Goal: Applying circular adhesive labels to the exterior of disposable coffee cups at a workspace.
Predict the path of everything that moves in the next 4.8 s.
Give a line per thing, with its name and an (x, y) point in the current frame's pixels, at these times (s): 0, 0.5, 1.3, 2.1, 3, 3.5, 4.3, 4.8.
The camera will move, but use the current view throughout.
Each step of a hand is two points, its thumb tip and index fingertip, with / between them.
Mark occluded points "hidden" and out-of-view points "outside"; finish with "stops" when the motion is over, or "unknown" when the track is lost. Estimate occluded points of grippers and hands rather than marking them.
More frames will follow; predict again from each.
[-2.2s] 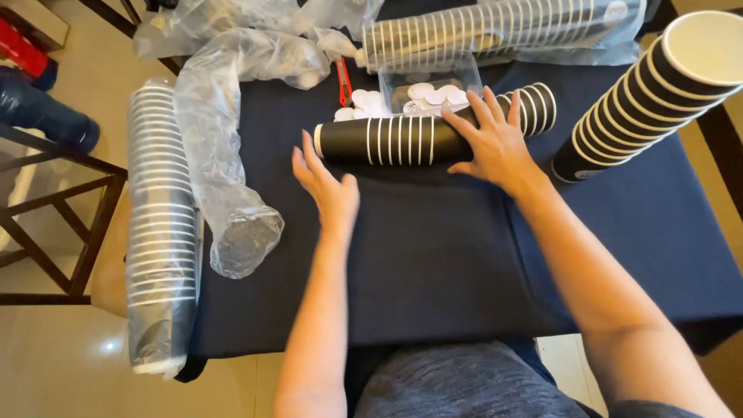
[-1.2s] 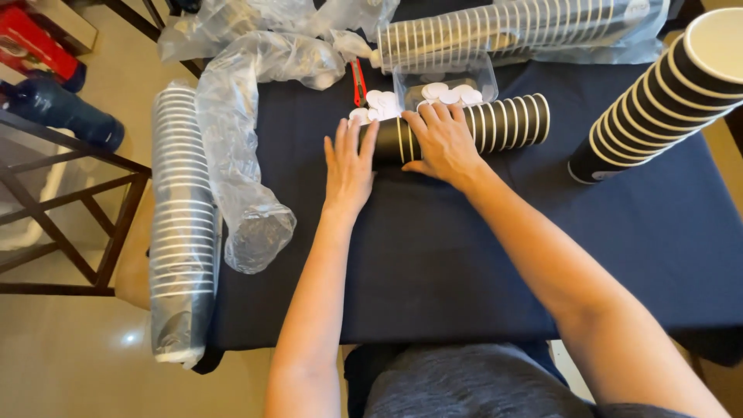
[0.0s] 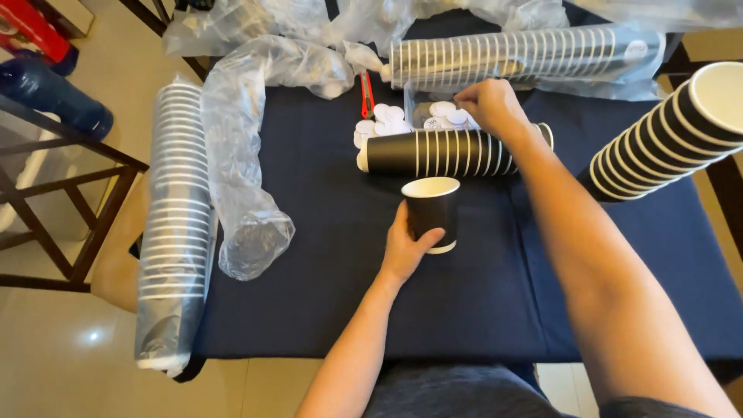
black paper cup: (432, 214) (431, 211) (429, 210) (430, 215) (430, 218) (431, 217) (446, 205) (450, 209)
round white logo sticker: hidden hidden (466, 99) (478, 153) (474, 206) (481, 212) (496, 224) (499, 227)
left hand: (449, 229)/(421, 194) (448, 231)/(426, 198) (435, 225)/(422, 188) (450, 251)/(423, 196) (433, 228)/(415, 188) (446, 238)/(423, 188) (459, 237)/(413, 165) (455, 247)/(443, 184)
right hand: (458, 101)/(455, 99) (444, 111)/(446, 106) (461, 94)/(467, 95) (479, 154)/(482, 122) (479, 206)/(477, 209) (493, 214)/(488, 213) (506, 224)/(505, 218) (510, 229)/(510, 223)

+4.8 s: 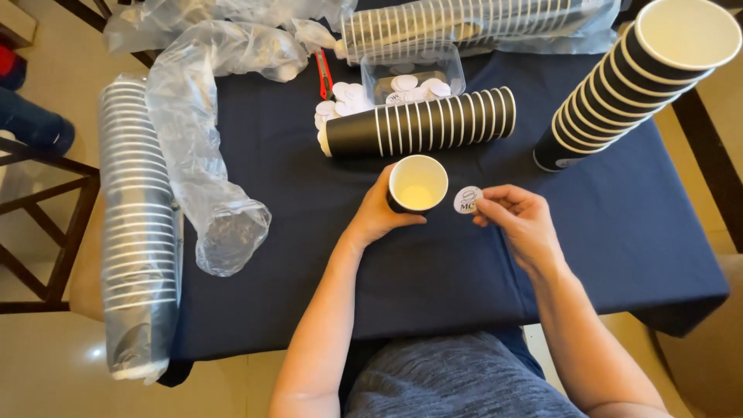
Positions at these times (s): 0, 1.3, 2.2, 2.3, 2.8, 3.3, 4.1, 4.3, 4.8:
round white logo sticker: (468, 200) (430, 243) (435, 245) stops
left hand: (427, 224)/(409, 162) (432, 243)/(431, 223) (438, 247)/(435, 226) (440, 248)/(435, 226) stops
right hand: (478, 201)/(478, 194) (448, 246)/(449, 216) (453, 247)/(454, 203) (454, 249)/(453, 204) (454, 251)/(452, 207) (456, 252)/(455, 207) (455, 250)/(452, 198) stops

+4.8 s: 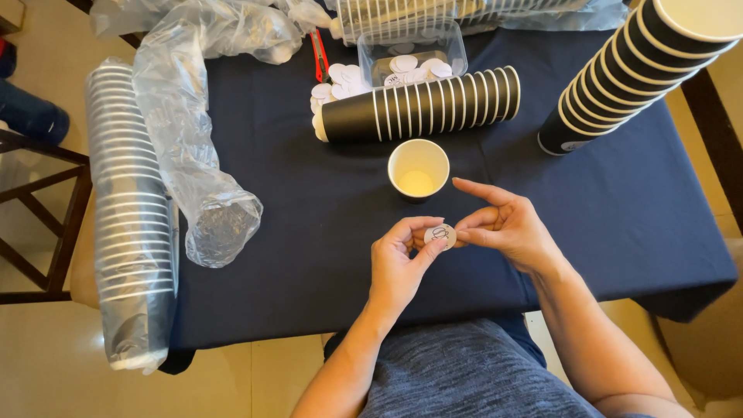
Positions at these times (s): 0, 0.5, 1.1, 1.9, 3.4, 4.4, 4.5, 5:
black paper cup: (418, 171) (418, 171) (418, 171) (418, 171) (418, 171) (418, 171) (418, 171) (415, 197)
round white logo sticker: (440, 237) (441, 237) (439, 241) (440, 242) (473, 198) (486, 187) (485, 186) (482, 192)
left hand: (448, 238)/(441, 218) (450, 242)/(444, 220) (454, 248)/(454, 226) (450, 249)/(445, 233) (367, 176)/(372, 180) (394, 200)/(365, 140) (414, 214)/(376, 142) (430, 218)/(412, 170)
right hand: (458, 242)/(458, 183) (457, 241)/(453, 183) (454, 242)/(458, 199) (455, 235)/(454, 234) (488, 199)/(493, 200) (498, 190)/(499, 195) (494, 189)/(497, 192) (498, 196)/(496, 200)

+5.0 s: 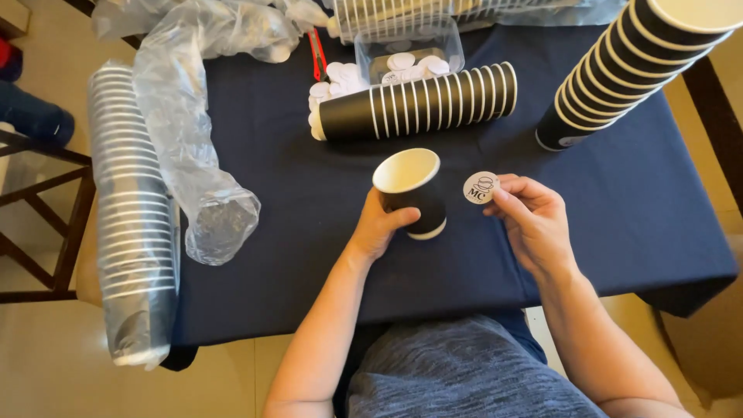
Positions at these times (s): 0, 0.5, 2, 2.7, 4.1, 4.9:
black paper cup: (413, 194) (415, 205) (428, 206) stops
round white logo sticker: (481, 188) (452, 219) (440, 219) stops
left hand: (428, 215)/(411, 167) (413, 198)/(416, 168) (416, 200)/(401, 168) (416, 200)/(398, 167) (447, 216)/(402, 164) (449, 216)/(396, 160)
right hand: (496, 191)/(495, 196) (466, 217)/(469, 222) (450, 213)/(453, 218) (452, 211)/(456, 218) (451, 212)/(454, 219) (455, 214)/(461, 214)

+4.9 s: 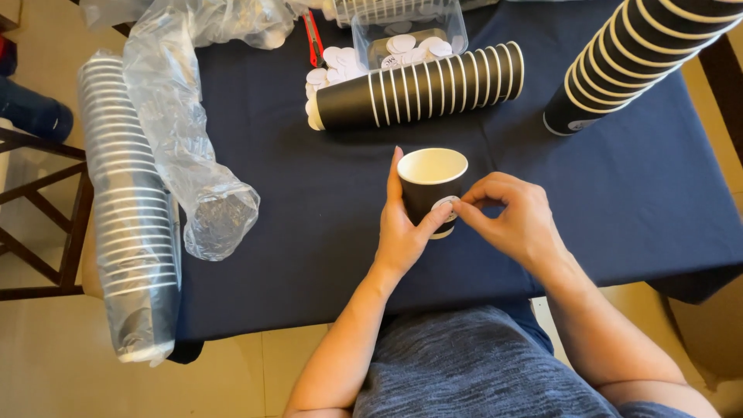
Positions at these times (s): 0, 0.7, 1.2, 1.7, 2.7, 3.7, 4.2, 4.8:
black paper cup: (433, 192) (444, 204) (447, 208) (442, 210) (443, 209) (443, 204) (627, 86) outside
round white logo sticker: (445, 209) (448, 216) (452, 221) (444, 218) (448, 222) (449, 225) (597, 140) outside
left hand: (452, 207)/(397, 149) (426, 191)/(415, 157) (427, 195)/(419, 161) (415, 190)/(422, 164) (424, 191)/(414, 155) (421, 196)/(405, 154) (414, 221)/(405, 176) (418, 226)/(418, 194)
right hand: (458, 204)/(465, 204) (445, 214)/(458, 154) (449, 224)/(463, 175) (450, 235)/(456, 161) (431, 240)/(444, 167) (438, 243)/(458, 155) (576, 161)/(729, 21) outside

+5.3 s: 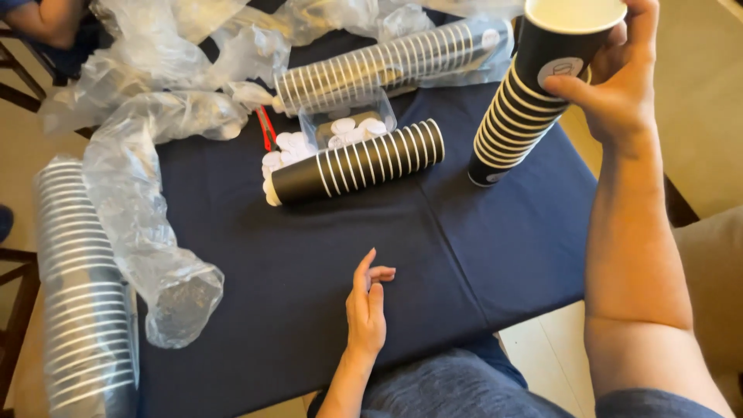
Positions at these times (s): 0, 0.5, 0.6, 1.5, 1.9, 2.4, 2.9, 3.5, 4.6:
nested stack of black paper cups: (355, 166) (355, 166) (355, 166) (355, 166) (355, 166) (355, 166) (364, 161) (371, 172) (361, 166)
black paper cup: (562, 44) (560, 41) (561, 44) (555, 68) stops
black paper cup: (295, 181) (295, 181) (295, 181) (295, 181) (295, 181) (295, 181) (295, 181) (289, 200) (374, 236)
left hand: (375, 282)/(372, 253) (372, 284)/(371, 256) (372, 284)/(371, 256) (377, 281)/(375, 253) (379, 279)/(378, 252) (379, 280)/(378, 254) (288, 231)/(290, 184) (306, 226)/(297, 180) (390, 263)/(355, 219)
right hand: (547, 80)/outside (544, 90)/outside (542, 89)/outside (557, 124)/(621, 35) (532, 131)/(601, 61) (369, 202)/(354, 159) (343, 199)/(319, 145) (343, 213)/(317, 168) (372, 131)/(366, 120)

